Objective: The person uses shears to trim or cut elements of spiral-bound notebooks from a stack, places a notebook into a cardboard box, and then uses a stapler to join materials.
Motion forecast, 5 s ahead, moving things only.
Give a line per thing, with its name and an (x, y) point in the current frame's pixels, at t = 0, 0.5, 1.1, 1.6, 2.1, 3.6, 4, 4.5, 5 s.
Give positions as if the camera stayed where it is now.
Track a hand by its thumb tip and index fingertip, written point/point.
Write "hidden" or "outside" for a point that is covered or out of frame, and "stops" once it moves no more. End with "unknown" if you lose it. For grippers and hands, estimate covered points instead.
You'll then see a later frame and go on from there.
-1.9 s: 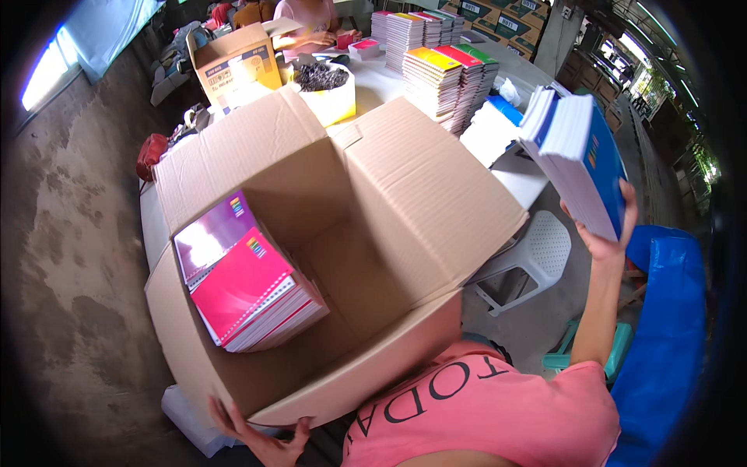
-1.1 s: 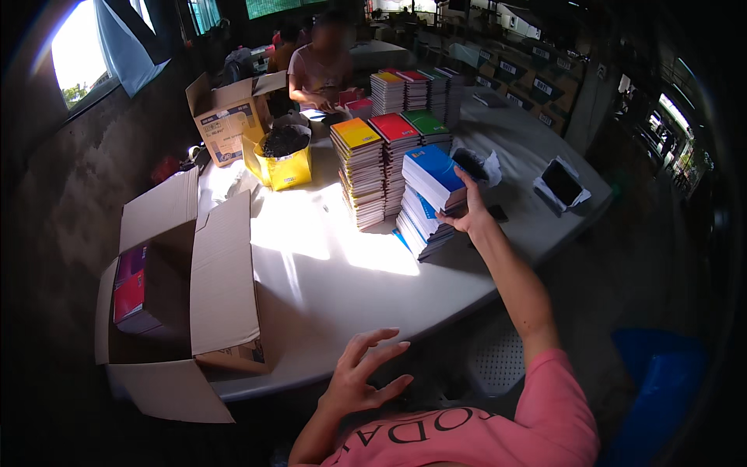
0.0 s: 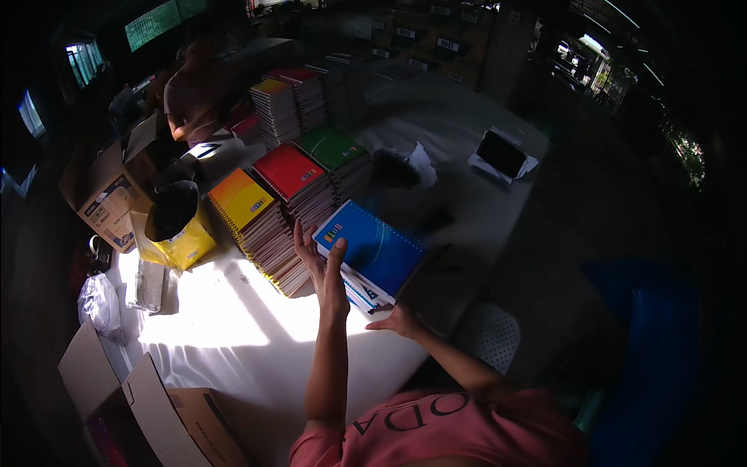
bundle of unbound blue notebooks: (369, 251) (365, 242) (359, 229) stops
left hand: (344, 242)/(297, 224) (334, 244)/(320, 235) (300, 280)/(272, 266) (309, 320)/(296, 322) (305, 322)/(297, 319) (361, 305)/(317, 313) (367, 296)/(322, 309) (383, 281)/(331, 310) (380, 229)/(346, 219)
right hand: (370, 324)/(383, 286) (364, 307)/(361, 289) (394, 316)/(399, 274) (449, 318)/(435, 305) (449, 311)/(436, 300) (478, 173)/(474, 165) (457, 148)/(454, 135) (361, 222)/(342, 160) (345, 197)/(335, 159)

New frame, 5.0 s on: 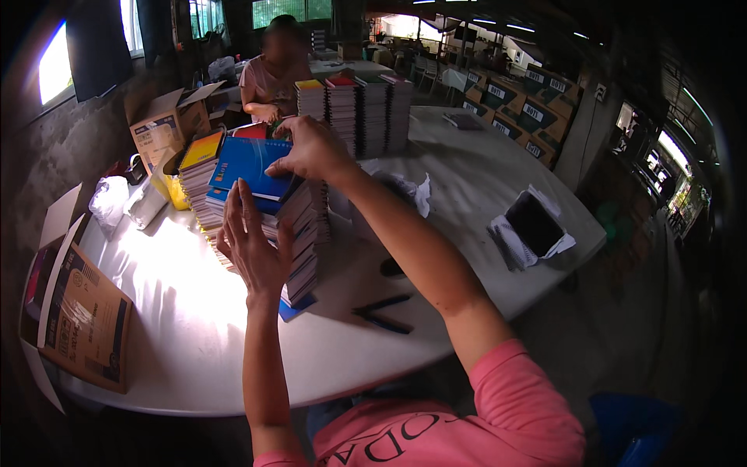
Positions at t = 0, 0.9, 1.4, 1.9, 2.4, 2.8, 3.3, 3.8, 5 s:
small blue notebook: (251, 167) (338, 340) (330, 337) (326, 333) (326, 333) (327, 334) (334, 339) (332, 342) (338, 342)
black rubber pad: (392, 267) (392, 267) (392, 267) (392, 267) (392, 267) (392, 267) (403, 263) (362, 317) (342, 316)
black spiral coil: hidden (366, 314) (370, 313) (367, 323) (371, 320) (375, 321) (397, 325) (387, 327) (352, 335)
left hand: (285, 215)/(244, 183) (364, 345)/(331, 329) (362, 332)/(332, 328) (363, 332)/(334, 323) (360, 331)/(331, 318) (355, 334)/(330, 318) (362, 336)/(326, 327) (360, 340)/(328, 335) (348, 340)/(296, 328)
right hand: (271, 172)/(285, 138) (368, 335)/(358, 300) (376, 316)/(366, 305) (370, 322)/(357, 321) (368, 323)/(358, 316) (368, 326)/(358, 309) (418, 272)/(405, 256) (379, 323)/(365, 315) (337, 315)/(327, 308)

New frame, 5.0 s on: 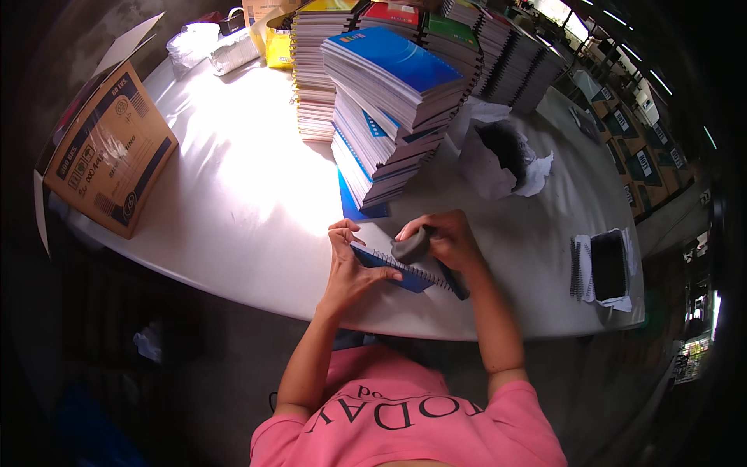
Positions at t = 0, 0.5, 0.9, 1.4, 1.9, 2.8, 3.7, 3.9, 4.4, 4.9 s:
small blue notebook: (391, 269) (394, 264) (389, 255) (375, 242) (354, 231) (254, 241) stops
small blue notebook: hidden hidden hidden hidden hidden (401, 54) (442, 28) (443, 23) (469, 21) (384, 264)
black rubber pad: (412, 244) (401, 216) (460, 207) stops
blue-handled cutting pliers: (456, 284) (456, 284) (447, 267) (412, 275) (396, 287) (461, 276) stops
black spiral coil: (409, 269) (396, 255) (398, 244) (389, 228) (363, 221) (237, 225) (235, 231) stops
left hand: (402, 271)/(353, 233) (390, 258)/(353, 236) (375, 252)/(360, 229) (368, 256)/(365, 247) (344, 253)/(331, 245) (256, 266)/(238, 251) (449, 72)/outside (431, 52)/outside (388, 63)/(347, 13) (393, 272)/(391, 253)
right hand: (406, 240)/(400, 227) (418, 215)/(417, 200) (444, 279)/(463, 250) (398, 297)/(400, 261) (400, 302)/(398, 269) (432, 64)/(438, 69) (510, 75)/(500, 53) (486, 64)/(480, 51) (494, 52)/(501, 47) (434, 277)/(447, 240)

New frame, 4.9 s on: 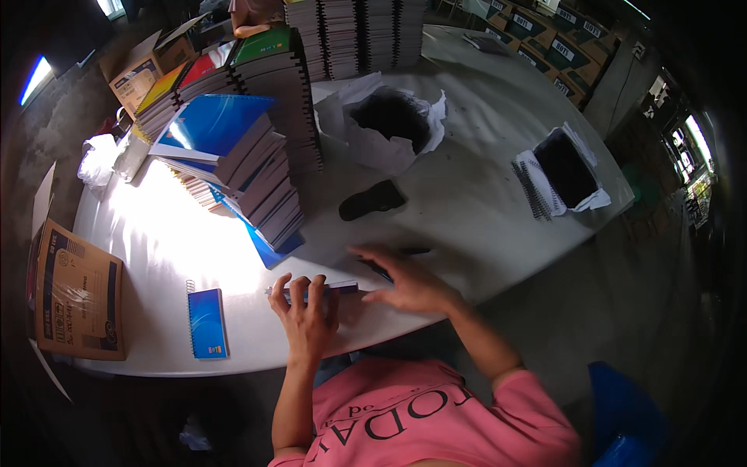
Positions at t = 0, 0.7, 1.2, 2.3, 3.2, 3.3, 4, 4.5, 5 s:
small blue notebook: (321, 292) (314, 297) (315, 293) (310, 291) (311, 307) (310, 308) (314, 306) (299, 302) (313, 305)
black rubber pad: (372, 200) (372, 200) (372, 200) (372, 200) (386, 199) (382, 202) (354, 263) (342, 296) (308, 294)
black spiral coil: hidden (525, 169) (369, 267) (362, 284) (382, 307) (381, 306) (354, 299) (371, 303) (342, 302)
left hand: (335, 294)/(321, 279) (353, 287)/(319, 286) (355, 285)/(323, 286) (355, 291)/(324, 280) (352, 306)/(319, 298) (351, 307)/(319, 299) (342, 306)/(308, 296) (333, 300)/(278, 282) (339, 304)/(280, 286)
right hand: (373, 283)/(368, 242) (537, 172)/(531, 155) (389, 276)/(367, 255) (364, 283)/(352, 272) (389, 217)/(373, 204) (385, 227)/(369, 214) (351, 272)/(337, 268) (330, 291)/(313, 293) (316, 288)/(300, 284)

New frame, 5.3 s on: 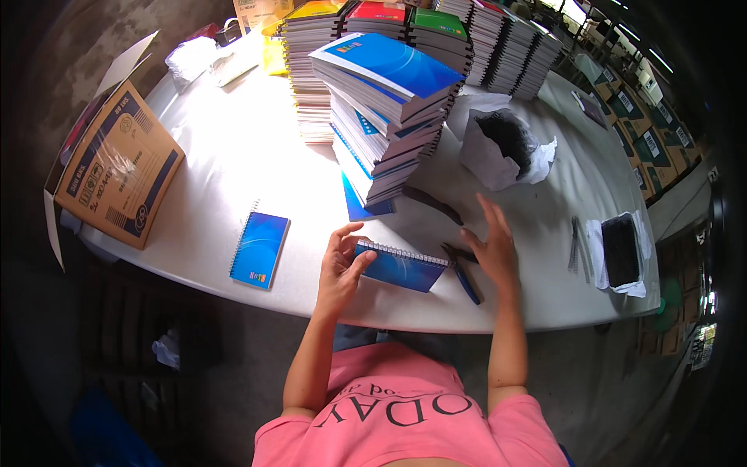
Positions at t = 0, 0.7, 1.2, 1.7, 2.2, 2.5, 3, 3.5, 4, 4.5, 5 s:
small blue notebook: (400, 266) (390, 248) (395, 240) (381, 262) (289, 269) (268, 249) (264, 246) (257, 249) stops
small blue notebook: hidden hidden hidden hidden hidden hidden (392, 62) (389, 220) (393, 273) (384, 273) (381, 271)
blue-handled cutting pliers: (462, 270) (430, 295) (429, 311) (481, 283) (493, 291) stops
black spiral coil: (404, 251) (402, 238) (409, 239) (388, 241) (322, 258) (293, 268) (284, 259) stops
black spiral coil: hidden hidden hidden hidden hidden hidden hidden hidden hidden (581, 230) (455, 268)
left hand: (378, 252)/(363, 233) (387, 263)/(371, 267) (396, 270)/(385, 269) (342, 260)/(336, 246) (243, 253)/(217, 230) (269, 274)/(253, 257) (258, 268)/(242, 251) (364, 309)/(321, 283) (423, 283)/(393, 263) (417, 277)/(389, 262) (420, 278)/(394, 263)
right hand: (464, 233)/(478, 197) (425, 313)/(433, 271) (419, 328)/(420, 291) (475, 296)/(493, 270) (290, 245)/(291, 191) (280, 241)/(292, 203) (438, 62)/(460, 52) (438, 224)/(447, 206) (570, 236)/(589, 226) (588, 228)/(589, 215) (452, 274)/(447, 254)

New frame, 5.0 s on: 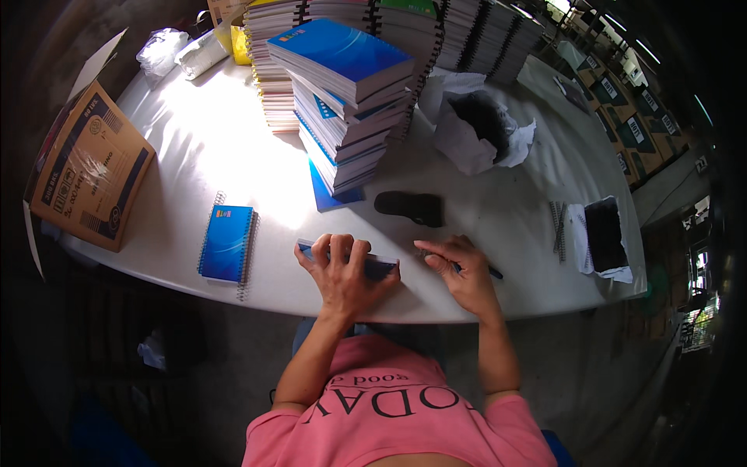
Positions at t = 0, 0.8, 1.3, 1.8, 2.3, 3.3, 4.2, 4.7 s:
black rubber pad: (410, 208) (410, 208) (426, 206) (436, 273) (409, 213) (405, 223) (391, 250) (403, 232)
black spiral coil: (430, 256) (416, 267) (431, 279) (403, 275) (430, 273) (432, 263) (426, 282) (413, 271)
right hand: (427, 263)/(420, 241) (410, 268)/(399, 244) (425, 231)/(414, 201) (417, 268)/(409, 263) (422, 219)/(419, 200) (422, 225)/(417, 210) (399, 249)/(387, 243) (399, 240)/(389, 230)

